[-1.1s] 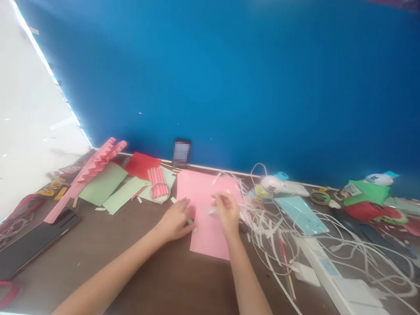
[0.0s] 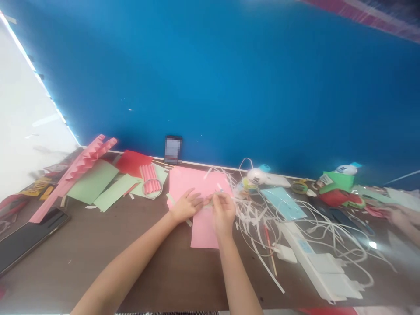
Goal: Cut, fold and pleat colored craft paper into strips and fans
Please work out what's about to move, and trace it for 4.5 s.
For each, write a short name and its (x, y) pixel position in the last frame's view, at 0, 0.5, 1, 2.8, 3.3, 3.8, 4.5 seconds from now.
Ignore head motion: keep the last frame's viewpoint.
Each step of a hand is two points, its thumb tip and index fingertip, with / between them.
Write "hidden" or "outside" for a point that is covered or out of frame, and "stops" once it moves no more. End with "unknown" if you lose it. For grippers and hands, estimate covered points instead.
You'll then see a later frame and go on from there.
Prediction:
pink paper sheet: (206, 220) (208, 214) hidden hidden (191, 209) (192, 228) (198, 223)
pale green paper strip with tape: (210, 202) (203, 202) (186, 209) (203, 252) (209, 251) (200, 208) (202, 204)
left hand: (198, 203)/(206, 204) (191, 209)/(203, 208) unknown
right hand: (215, 195)/(215, 195) (211, 182)/(211, 182) (192, 209)/(186, 206) (205, 253)/(197, 252) (206, 251)/(202, 254) (194, 199)/(195, 203) (190, 187)/(189, 191)

